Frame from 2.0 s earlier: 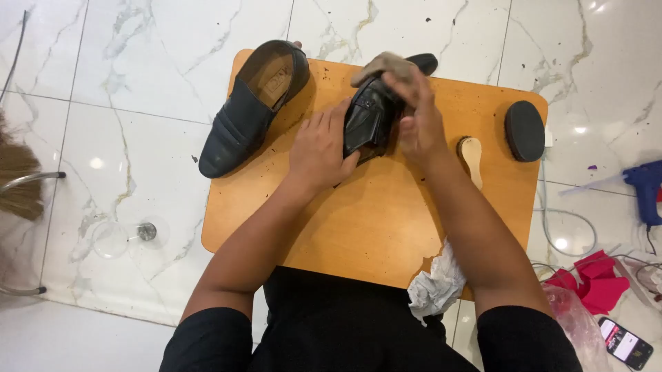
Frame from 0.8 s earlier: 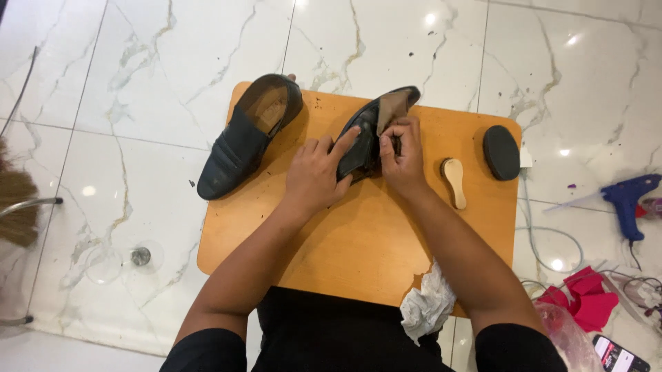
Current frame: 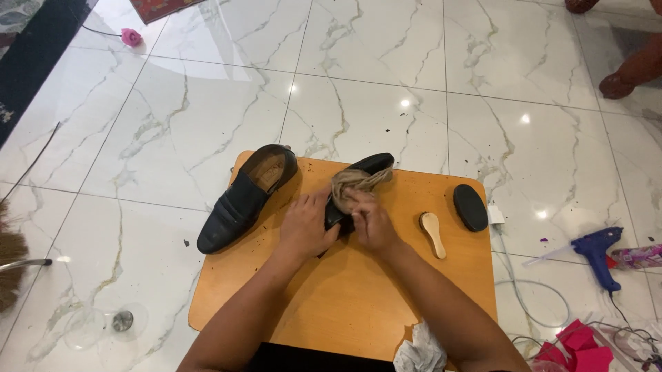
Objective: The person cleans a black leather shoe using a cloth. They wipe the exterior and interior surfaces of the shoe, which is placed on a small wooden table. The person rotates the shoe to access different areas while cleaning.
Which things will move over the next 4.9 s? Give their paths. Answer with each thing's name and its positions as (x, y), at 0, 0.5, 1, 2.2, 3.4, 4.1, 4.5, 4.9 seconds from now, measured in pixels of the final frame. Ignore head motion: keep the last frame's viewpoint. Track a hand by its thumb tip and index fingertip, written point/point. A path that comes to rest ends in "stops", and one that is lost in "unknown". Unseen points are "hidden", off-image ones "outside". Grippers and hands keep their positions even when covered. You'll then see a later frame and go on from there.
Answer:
tan cloth: (356, 185) (366, 175) (365, 170) (363, 172) (362, 176) (355, 179) (354, 181) (369, 168)
left hand: (337, 223)/(329, 190) (335, 224)/(324, 188) (334, 223)/(322, 184) (332, 222)/(322, 184) (333, 224)/(319, 183) (334, 219)/(315, 176) (332, 219)/(313, 175) (331, 223)/(319, 177)
right hand: (353, 213)/(354, 211) (363, 198)/(365, 196) (374, 190)/(374, 186) (370, 195)/(371, 192) (375, 191)/(375, 191) (351, 200)/(355, 201) (360, 203)/(363, 205) (386, 188)/(379, 191)

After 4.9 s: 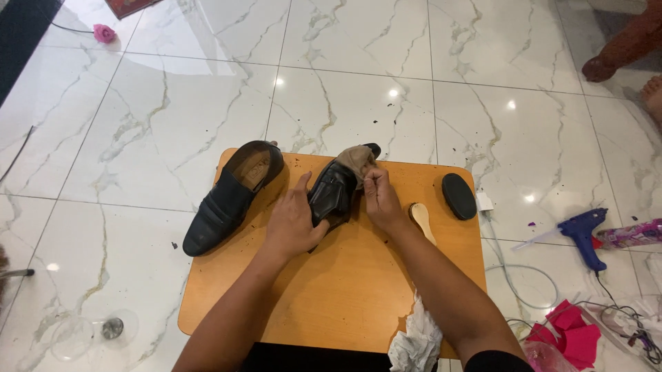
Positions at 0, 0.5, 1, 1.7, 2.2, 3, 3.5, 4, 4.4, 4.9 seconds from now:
black leather shoe: (335, 190) (327, 184) (341, 202) (335, 194) (334, 193) (331, 198) stops
tan cloth: (357, 160) (337, 192) (363, 173) (367, 175) (355, 165) (348, 172) (346, 181) (352, 173) (366, 175) (349, 171)
left hand: (321, 219)/(306, 172) (313, 211)/(291, 166) (311, 207)/(297, 181) (316, 192)/(324, 174) (316, 191)/(320, 176) (310, 194)/(312, 184) (310, 197)/(310, 182) (425, 346)/(462, 339) (352, 202)/(368, 190) (313, 194)/(323, 185)
right hand: (374, 180)/(367, 184) (342, 218)/(341, 218) (365, 181)/(371, 196) (369, 184)/(364, 192) (369, 173)/(364, 180) (354, 180)/(353, 184) (348, 193)/(349, 197) (355, 186)/(355, 190) (359, 186)/(359, 189) (360, 181)/(358, 186)

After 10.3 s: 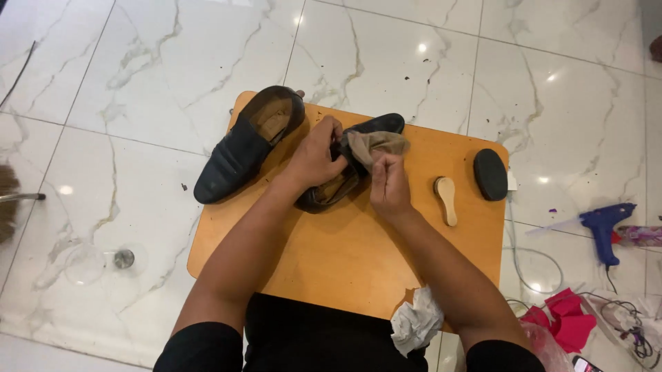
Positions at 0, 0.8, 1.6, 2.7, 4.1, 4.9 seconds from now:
right hand: (380, 163)/(376, 167) (367, 154)/(368, 158) (378, 158)/(375, 161) (368, 160)/(366, 166) (366, 168)/(365, 170) (362, 166)/(363, 170)

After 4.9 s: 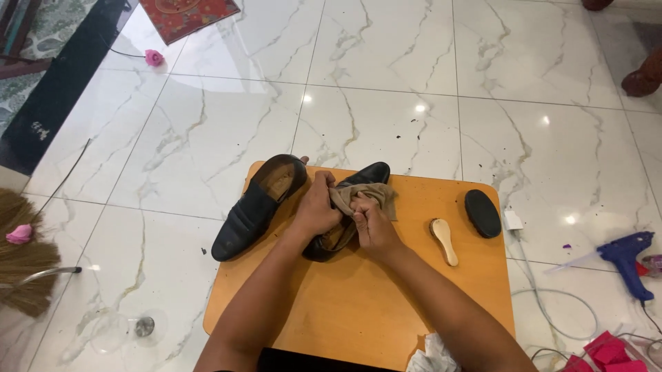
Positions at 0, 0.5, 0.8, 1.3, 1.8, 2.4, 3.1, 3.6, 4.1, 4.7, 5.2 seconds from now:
tan cloth: (363, 196) (363, 196) (361, 196) (360, 194) (364, 196) (362, 197) (359, 195) (367, 189) (374, 191) (385, 177) (391, 174)
left hand: (333, 213)/(331, 183) (331, 209)/(331, 181) (333, 207)/(331, 182) (333, 203)/(333, 180) (332, 209)/(331, 181) (343, 212)/(336, 180) (332, 204)/(333, 181) (332, 205)/(335, 179) (329, 201)/(340, 183) (327, 196)/(342, 183) (334, 196)/(346, 185)
right hand: (356, 213)/(357, 217) (367, 218)/(367, 220) (361, 215)/(358, 218) (363, 212)/(363, 214) (362, 217)/(364, 223) (352, 211)/(353, 216) (367, 203)/(367, 215) (367, 205)/(364, 216) (377, 197)/(371, 206) (385, 192)/(380, 203) (402, 186)/(394, 195)

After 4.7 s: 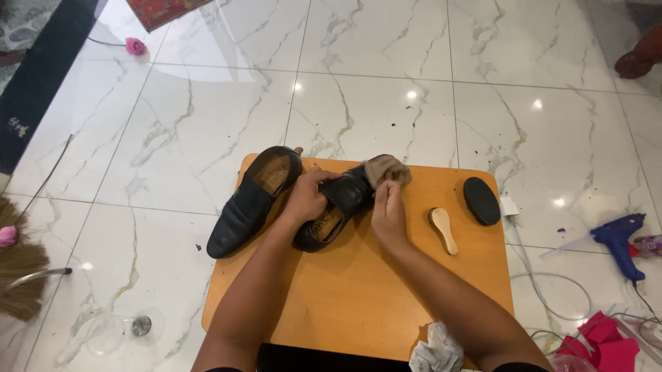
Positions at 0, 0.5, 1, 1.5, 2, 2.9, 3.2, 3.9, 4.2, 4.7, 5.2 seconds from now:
black leather shoe: (343, 199) (347, 200) (344, 198) (346, 197) (341, 193) (345, 188) (345, 187) (340, 187) (339, 184) (340, 190) (342, 190)
tan cloth: (386, 169) (392, 167) (391, 176) (383, 176) (386, 175) (388, 176) (387, 174) (383, 178) (378, 188) (355, 217) (358, 206)
right hand: (386, 185)/(381, 196) (403, 179)/(395, 188) (390, 191)/(381, 201) (385, 190)/(380, 197) (377, 198)/(374, 202) (384, 189)/(379, 196) (384, 185)/(380, 191) (366, 197)/(366, 201) (357, 209)/(362, 217) (356, 221)/(361, 219) (359, 220)/(366, 217)

